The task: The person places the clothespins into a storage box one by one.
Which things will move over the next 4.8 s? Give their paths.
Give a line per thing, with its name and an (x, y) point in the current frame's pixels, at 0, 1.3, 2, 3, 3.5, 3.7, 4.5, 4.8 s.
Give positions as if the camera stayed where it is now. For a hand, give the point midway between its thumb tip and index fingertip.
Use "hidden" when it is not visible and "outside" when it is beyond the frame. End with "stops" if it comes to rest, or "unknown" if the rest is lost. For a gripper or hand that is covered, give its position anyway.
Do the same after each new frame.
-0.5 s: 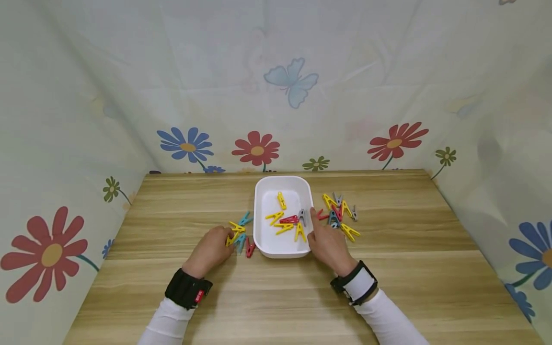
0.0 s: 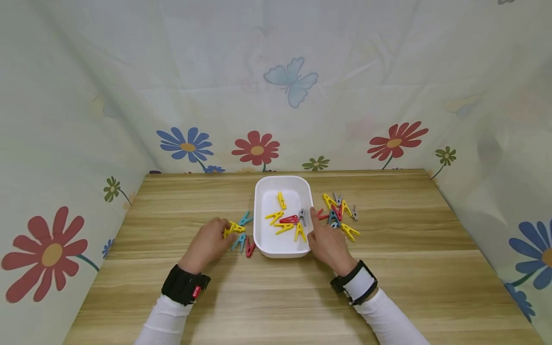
yellow clothespin: (229, 231) (266, 194) hidden (270, 213) stops
yellow clothespin: (238, 228) (238, 228) (238, 228) (238, 228) (238, 228) (238, 228) (234, 222) (236, 213)
left hand: (238, 231) (272, 195) (288, 197) (261, 192) (248, 208) (245, 222) (238, 223) (241, 214)

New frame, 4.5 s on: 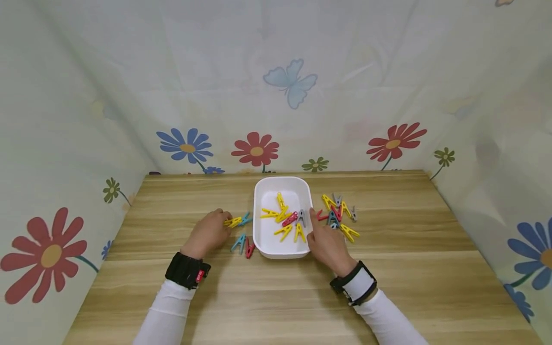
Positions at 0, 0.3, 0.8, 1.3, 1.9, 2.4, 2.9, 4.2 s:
yellow clothespin: (233, 222) (235, 213) (253, 201) (278, 202) (278, 215) (274, 227) stops
left hand: (237, 224) (241, 215) (258, 204) (280, 206) (284, 215) (282, 203) (263, 199) (254, 243)

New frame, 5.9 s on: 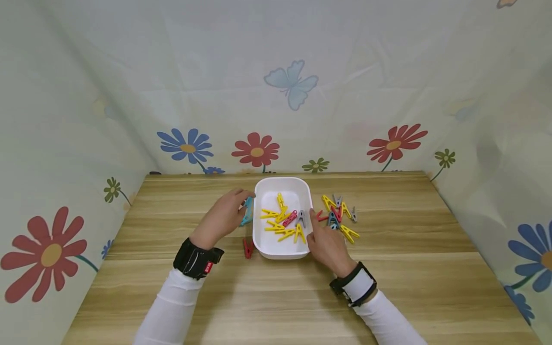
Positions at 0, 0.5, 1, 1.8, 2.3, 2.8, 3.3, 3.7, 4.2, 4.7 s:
teal clothespin: (247, 204) (268, 202) (275, 203) (276, 217) stops
teal clothespin: (246, 220) (246, 220) (246, 220) (246, 220) (246, 220) (244, 220) (244, 220) (238, 207) (263, 192) (281, 196)
left hand: (257, 203) (275, 202) (281, 202) (270, 191) (249, 201) (249, 219) (245, 222) (241, 210) (264, 197) (281, 200)

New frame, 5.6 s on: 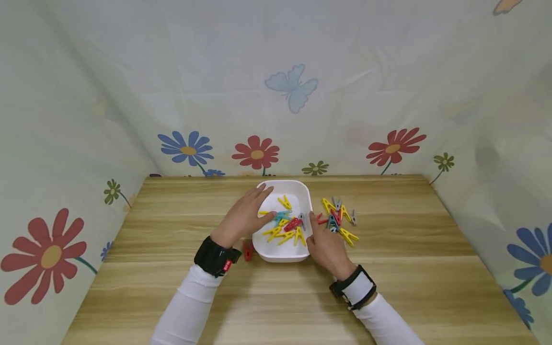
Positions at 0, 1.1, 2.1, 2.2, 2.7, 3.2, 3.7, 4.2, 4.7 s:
red clothespin: (248, 253) (248, 251) (246, 252) (242, 247) (244, 208) (268, 192) (282, 191) (278, 201) (278, 201)
left hand: (278, 201) (255, 245) (244, 251) (242, 247) (244, 213) (269, 197) (282, 195) (289, 187) (277, 187)

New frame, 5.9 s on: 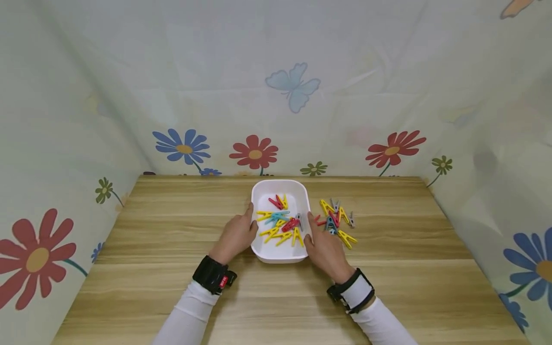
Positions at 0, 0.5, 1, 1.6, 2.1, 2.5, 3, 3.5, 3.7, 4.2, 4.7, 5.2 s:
yellow clothespin: (347, 239) (347, 239) (347, 239) (348, 238) (352, 227) (345, 196) (301, 191) (281, 199) (278, 200) (260, 228) stops
right hand: (310, 222) (320, 213) (347, 223) (355, 238) (359, 229) (351, 200) (310, 194) (290, 202) (288, 203) (281, 209) (307, 205) (341, 205)

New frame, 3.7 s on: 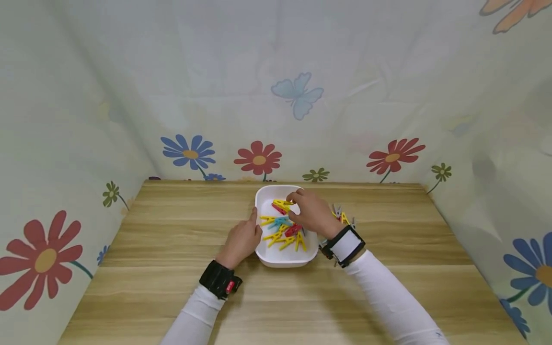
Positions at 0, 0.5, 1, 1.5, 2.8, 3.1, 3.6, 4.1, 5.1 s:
yellow clothespin: (282, 204) (264, 232) stops
gray clothespin: (354, 222) (354, 222) hidden hidden (356, 223) (346, 213) (312, 205) (284, 209) (275, 229)
right hand: (292, 207) (285, 212) (310, 208) (343, 209) (356, 223) (344, 212) (315, 206) (287, 211) (290, 207)

